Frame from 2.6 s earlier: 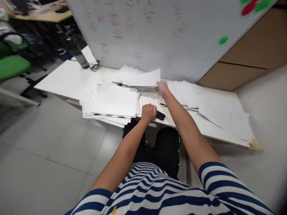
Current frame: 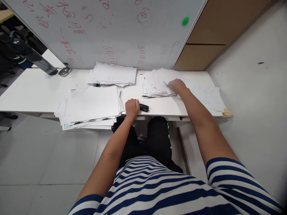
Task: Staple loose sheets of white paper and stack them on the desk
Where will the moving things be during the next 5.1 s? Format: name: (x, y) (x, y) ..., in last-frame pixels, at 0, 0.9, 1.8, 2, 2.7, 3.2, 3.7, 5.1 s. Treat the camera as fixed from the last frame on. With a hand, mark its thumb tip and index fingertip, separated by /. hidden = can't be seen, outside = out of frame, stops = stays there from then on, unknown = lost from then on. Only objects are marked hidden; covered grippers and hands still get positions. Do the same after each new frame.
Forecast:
black stapler: (143, 107) (143, 107) (135, 103) stops
set of white sheets with printed text: (170, 79) (169, 79) (170, 99) (161, 91) (166, 95) (171, 100) (171, 106) (182, 119)
left hand: (137, 100)/(137, 104) (137, 100)/(137, 104) (158, 107)/(155, 101) (153, 100)/(151, 97) (161, 102)/(159, 100) (158, 103)/(160, 107) (156, 107)/(155, 109) (171, 73)/(160, 72)
right hand: (167, 85)/(169, 87) (169, 83)/(170, 84) (202, 93)/(190, 89) (178, 100)/(173, 97) (168, 105)/(167, 102) (171, 108)/(174, 105) (177, 118)/(175, 114) (187, 127)/(183, 125)

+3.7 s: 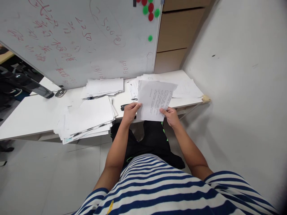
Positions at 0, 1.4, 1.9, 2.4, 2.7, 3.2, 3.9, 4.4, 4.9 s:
black stapler: (124, 107) (124, 107) (124, 107) (124, 107) (124, 107) (130, 106) (130, 108) (130, 107) (125, 108)
set of white sheets with printed text: (154, 101) (170, 109) (157, 96) (150, 93) (153, 101) (164, 115) (150, 114) (144, 114) (144, 114)
left hand: (140, 103)/(141, 106) (149, 76)/(142, 78) (147, 101)/(148, 101) (143, 102)/(143, 103) (149, 107)/(148, 106) (131, 107)/(129, 102) (131, 109)/(130, 104) (134, 109)/(131, 104) (138, 99)/(134, 95)
right hand: (160, 109)/(159, 107) (174, 117)/(171, 117) (162, 105)/(161, 104) (156, 104)/(156, 104) (157, 112)/(157, 109) (171, 122)/(171, 119) (160, 120)/(159, 118) (153, 117)/(152, 114) (155, 117)/(154, 116)

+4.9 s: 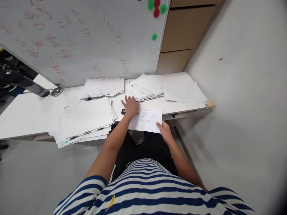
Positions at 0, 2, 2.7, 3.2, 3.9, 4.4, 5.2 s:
black stapler: (126, 112) (133, 111) stops
set of white sheets with printed text: (146, 120) (109, 87) stops
white sheet with printed paragraphs: (184, 92) (184, 92) (186, 91) (187, 88) (184, 82) (182, 81) (182, 81)
left hand: (139, 103)/(135, 98) (126, 103)/(128, 107) stops
right hand: (157, 122)/(156, 121) (121, 85)/(123, 83) (176, 99)/(177, 95) (173, 93)/(175, 87) (174, 93)/(174, 90) (173, 94)/(172, 91) (143, 89)/(146, 85)

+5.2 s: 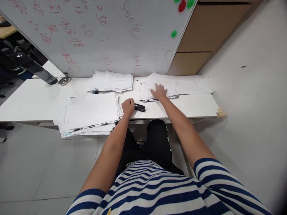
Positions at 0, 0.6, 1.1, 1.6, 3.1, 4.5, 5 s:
set of white sheets with a printed table: hidden hidden (164, 86) hidden (150, 106) (158, 104) (158, 107)
left hand: (131, 99)/(132, 105) (131, 99)/(132, 105) (132, 99)/(132, 105) (131, 99)/(132, 105) (146, 104)/(143, 102) (149, 111)/(147, 110) (150, 110)/(148, 109)

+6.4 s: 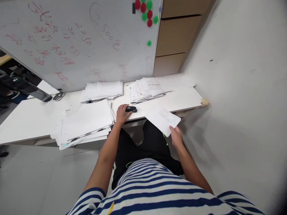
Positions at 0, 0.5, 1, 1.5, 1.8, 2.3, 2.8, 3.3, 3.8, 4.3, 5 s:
set of white sheets with a printed table: (163, 119) (150, 120) (150, 120) (143, 121) (143, 122) (144, 123) (144, 122) (142, 121) (159, 106) (138, 103) (107, 89)
left hand: (132, 111)/(130, 105) (131, 111)/(129, 107) (131, 112)/(129, 107) (131, 106)/(130, 108) (132, 99)/(131, 102) (133, 101)/(131, 102) (134, 101)/(132, 102) (127, 101)/(129, 102) (129, 106)/(129, 110) (133, 111)/(132, 109) (136, 112)/(131, 109)
right hand: (169, 125)/(169, 123) (160, 123)/(159, 121) (160, 124)/(159, 121) (153, 120)/(152, 119) (150, 124)/(149, 123) (146, 129)/(145, 133) (146, 128)/(146, 133) (148, 126)/(147, 130) (168, 115)/(167, 117) (148, 108)/(148, 111) (125, 95)/(126, 90)

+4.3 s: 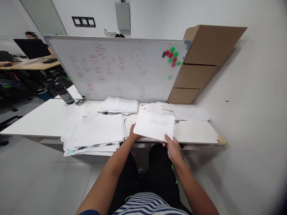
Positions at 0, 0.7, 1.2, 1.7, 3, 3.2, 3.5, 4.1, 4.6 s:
black stapler: (145, 131) (144, 130) (144, 129) (145, 129) (144, 127) (144, 127) (138, 129) hidden hidden
set of white sheets with a printed table: (155, 125) (126, 105) stops
set of white printed sheets: hidden (166, 110) (166, 110) (168, 110) (161, 105) (164, 113) (167, 130) (157, 124) (151, 124)
left hand: (145, 131)/(144, 129) (148, 133)/(143, 128) (149, 132)/(142, 128) (148, 132)/(142, 128) (146, 128)/(142, 123) (147, 128)/(142, 119) (154, 128)/(151, 126) (150, 126)/(149, 123) (145, 125)/(142, 125)
right hand: (164, 134)/(163, 136) (142, 114)/(142, 110) (162, 113)/(166, 110) (166, 112)/(164, 113) (167, 108)/(164, 111) (170, 108)/(171, 113) (176, 120)/(180, 123) (163, 128)/(160, 126) (155, 128)/(155, 125)

